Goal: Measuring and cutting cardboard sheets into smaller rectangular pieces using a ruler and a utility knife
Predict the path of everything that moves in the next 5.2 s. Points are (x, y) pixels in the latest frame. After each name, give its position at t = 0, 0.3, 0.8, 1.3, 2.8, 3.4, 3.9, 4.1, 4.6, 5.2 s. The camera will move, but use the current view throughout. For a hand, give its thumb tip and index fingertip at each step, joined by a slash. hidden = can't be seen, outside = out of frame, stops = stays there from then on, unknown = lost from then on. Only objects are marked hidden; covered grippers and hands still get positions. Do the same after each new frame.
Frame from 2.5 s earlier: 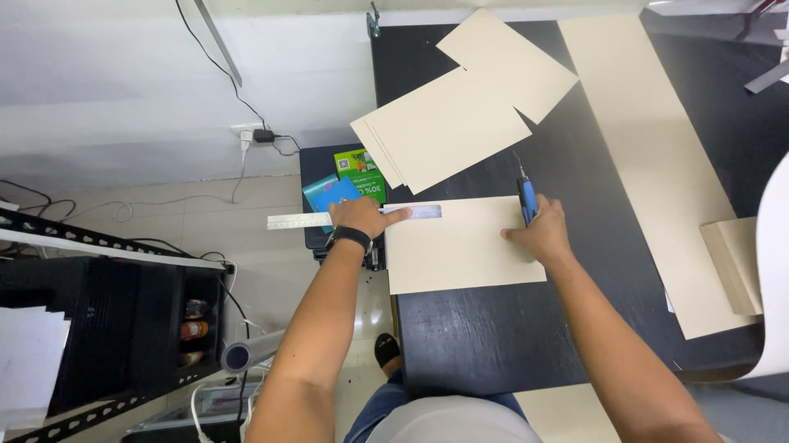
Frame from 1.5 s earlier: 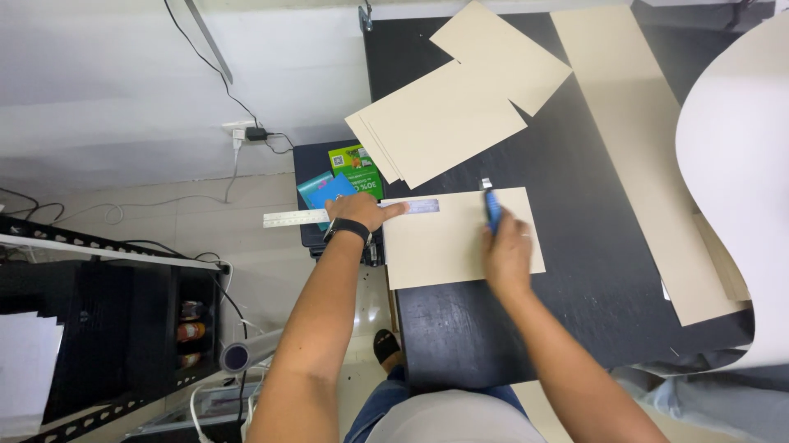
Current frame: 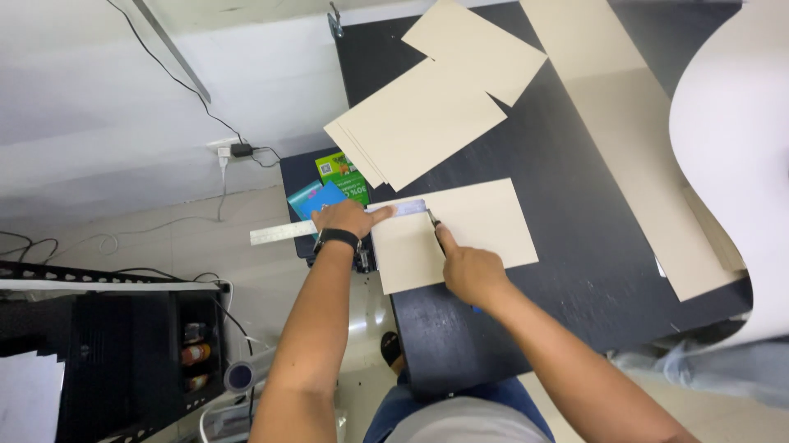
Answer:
blue and black utility knife: (444, 245) (464, 233) (464, 238) (456, 289) (525, 243) (528, 113) (518, 44) (523, 38) outside (501, 172)
combination square: (339, 223) (337, 229) (346, 288) (347, 289) (362, 310) (359, 204) (374, 213) (375, 213) (374, 218) (334, 272)
rectangular beige cardboard sheet: (451, 235) (451, 235) (451, 235) (451, 235) (442, 251) (436, 139) (427, 123) stops
rectangular beige cardboard sheet: (476, 49) (476, 49) (476, 49) (476, 49) (476, 49) (476, 49) (472, 52) (474, 54) outside (456, 253)
left hand: (397, 208)/(362, 218) (396, 217)/(359, 223) (408, 276)/(372, 284) (410, 275)/(371, 285) (418, 291)/(382, 286) (403, 181)/(380, 176) (415, 193)/(388, 181) (414, 194)/(389, 181) (417, 198)/(387, 187) (381, 253)/(356, 260)
right hand: (453, 263)/(443, 235) (461, 250)/(468, 217) (460, 250)/(468, 218) (456, 313)/(456, 275) (514, 261)/(527, 250) (516, 129)/(531, 124) (501, 81)/(531, 61) (506, 75)/(517, 57) outside (492, 200)/(494, 183)

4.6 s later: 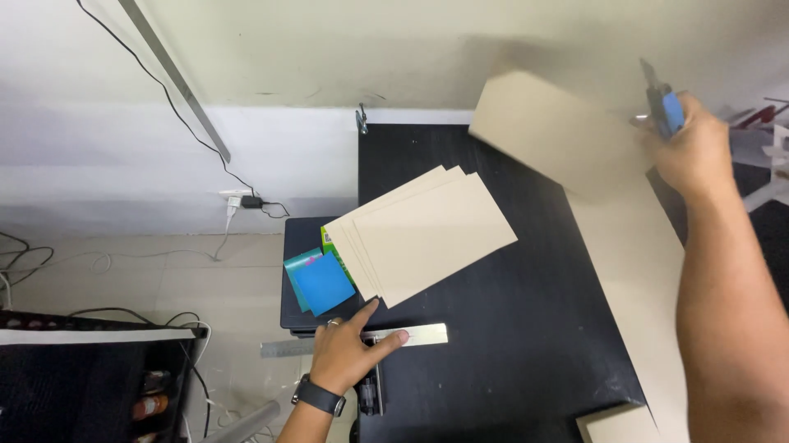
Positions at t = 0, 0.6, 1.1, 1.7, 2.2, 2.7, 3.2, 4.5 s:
blue and black utility knife: (668, 111) (502, 300) (522, 365) (520, 368) (512, 371) (438, 382) (423, 378) (446, 393)
combination square: (355, 342) (300, 396) (316, 353) (312, 355) (314, 351) (315, 352) (314, 351) (312, 436)
rectangular beige cardboard sheet: (561, 135) (442, 379) (436, 370) (430, 370) (431, 373) (433, 391) stops
left hand: (404, 335)/(378, 302) (354, 388)/(329, 379) (378, 358)/(343, 343) (376, 351)/(339, 339) (381, 350)/(341, 335) (382, 351)/(344, 332) (381, 351)/(345, 331) (381, 436)/(343, 426)
right hand: (643, 133)/(652, 119) (490, 328)/(493, 308) (511, 379)/(524, 369) (507, 383)/(521, 377) (502, 382)/(515, 370) (432, 403)/(444, 364) (425, 397)/(427, 366) (436, 406)/(450, 372)

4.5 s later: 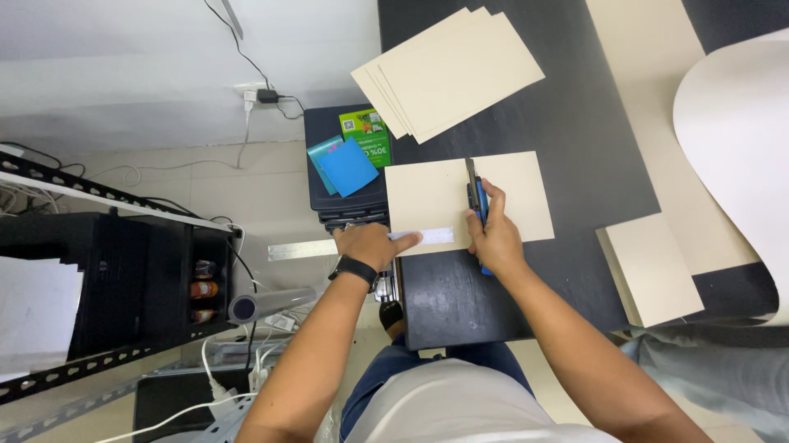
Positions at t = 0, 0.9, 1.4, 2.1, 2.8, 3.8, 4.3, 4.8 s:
blue and black utility knife: (478, 204) (464, 257) (456, 198) (397, 99) (598, 180) (553, 189) (474, 196) (469, 189)
combination square: (361, 244) (359, 242) (362, 247) (322, 306) (346, 204) (361, 174) stops
rectangular beige cardboard sheet: (467, 203) (467, 203) (467, 203) (473, 157) (486, 196) (468, 202) stops
left hand: (423, 235)/(387, 243) (421, 230)/(386, 238) (422, 241)/(389, 246) (355, 289)/(333, 295) (402, 195)/(369, 204) (424, 167)/(386, 176) stops
right hand: (470, 215)/(482, 187) (471, 272)/(470, 243) (458, 219)/(461, 197) (417, 113)/(407, 100) (560, 181)/(588, 175) (535, 203)/(558, 193) (471, 210)/(480, 182) (469, 207)/(476, 182)

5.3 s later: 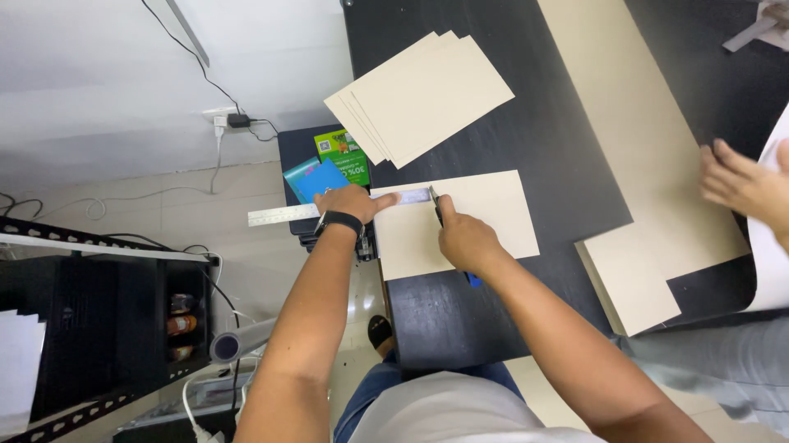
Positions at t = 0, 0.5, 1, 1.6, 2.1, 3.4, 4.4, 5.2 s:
blue and black utility knife: (441, 218) (461, 232) (467, 235) (513, 221) (471, 281) (563, 307) (557, 274) (533, 201)
combination square: (340, 207) (344, 216) (352, 269) (351, 270) (352, 269) (374, 240) (521, 118) (537, 94)
rectangular beige cardboard sheet: (454, 224) (454, 224) (454, 224) (453, 227) (434, 216) stops
large white-faced paper sheet: (771, 240) (771, 240) (771, 240) (771, 240) (771, 240) (771, 240) (771, 240) (759, 8)
left hand: (402, 195)/(364, 212) (402, 205)/(364, 215) (414, 258)/(375, 267) (415, 259)/(375, 267) (414, 256)/(374, 266) (402, 222)/(379, 239) (521, 74)/(514, 94) (626, 87)/(595, 83)
right hand: (444, 229)/(444, 209) (454, 243)/(464, 213) (459, 239)/(470, 211) (500, 221)/(522, 192) (467, 297)/(469, 262) (537, 313)/(553, 291) (539, 288)/(549, 263) (567, 185)/(578, 162)

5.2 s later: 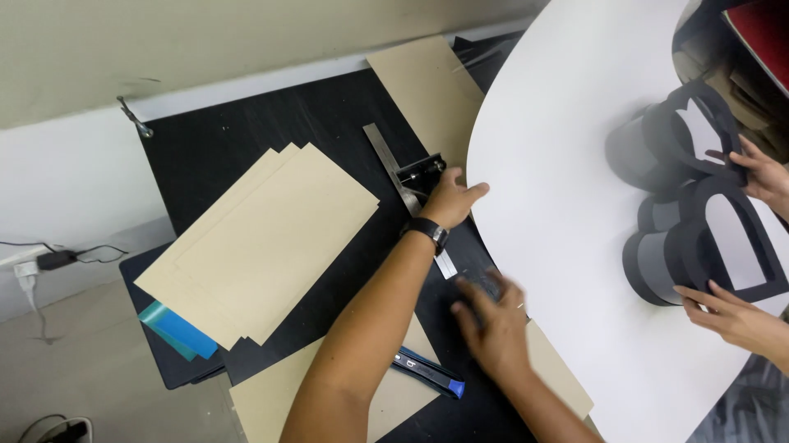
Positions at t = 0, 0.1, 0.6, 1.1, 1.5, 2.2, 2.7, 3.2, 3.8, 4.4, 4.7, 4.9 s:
large white-faced paper sheet: (592, 221) (593, 223) (594, 217) (589, 206) (596, 172) (618, 204) (651, 238) (676, 245) (646, 257) (780, 194) stops
long beige cardboard strip: (434, 105) (434, 105) (434, 105) (434, 105) (434, 105) (434, 105) (434, 105) (434, 105) (494, 169) (496, 166) stops
left hand: (486, 186)/(458, 172) (488, 181)/(463, 173) (498, 157)/(490, 161) (495, 154)/(487, 154) (516, 151)/(519, 137) (506, 238)/(504, 225) (509, 240)/(509, 228) (505, 229)/(501, 221) (515, 212)/(491, 211) (582, 248)/(579, 242) (524, 228)/(515, 216) (519, 233)/(502, 223)
right hand: (458, 307)/(461, 280) (473, 285)/(479, 261) (518, 270)/(511, 250) (542, 267)/(523, 244) (619, 250)/(604, 235) (663, 236)/(631, 202) (711, 222)/(678, 190) (756, 224)/(731, 195) (689, 277)/(679, 242) (558, 304)/(561, 284) (552, 215)/(570, 201) (577, 202)/(595, 198)

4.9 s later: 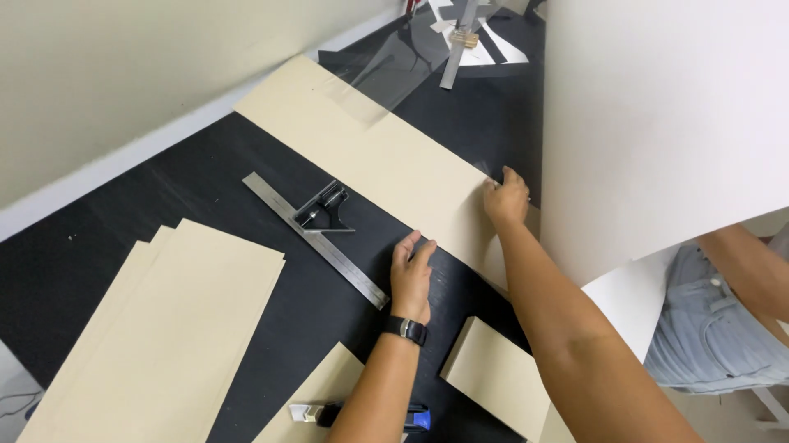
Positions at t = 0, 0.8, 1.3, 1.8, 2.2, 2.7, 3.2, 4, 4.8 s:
blue and black utility knife: (335, 416) (335, 416) (335, 416) (335, 416) (335, 416) (335, 416) (335, 416) (383, 423) (376, 389)
long beige cardboard strip: (401, 172) (408, 153) (412, 145) (407, 149) (416, 161) (423, 173) stops
flat steel ruler: (464, 253) (464, 253) (464, 253) (464, 253) (461, 257) (425, 259) (321, 406) outside outside
left hand: (435, 241)/(419, 231) (453, 204)/(422, 198) (458, 191)/(432, 176) (422, 204)/(421, 186) (426, 207)/(417, 195) (281, 366)/(280, 334) outside outside outside
right hand: (489, 180)/(505, 170) (493, 162)/(502, 174) (492, 159)/(502, 164) (497, 155)/(503, 151) (467, 291)/(471, 260) (452, 290)/(450, 258) (397, 435)/(390, 412) outside/(397, 426) (381, 427)/(394, 402)

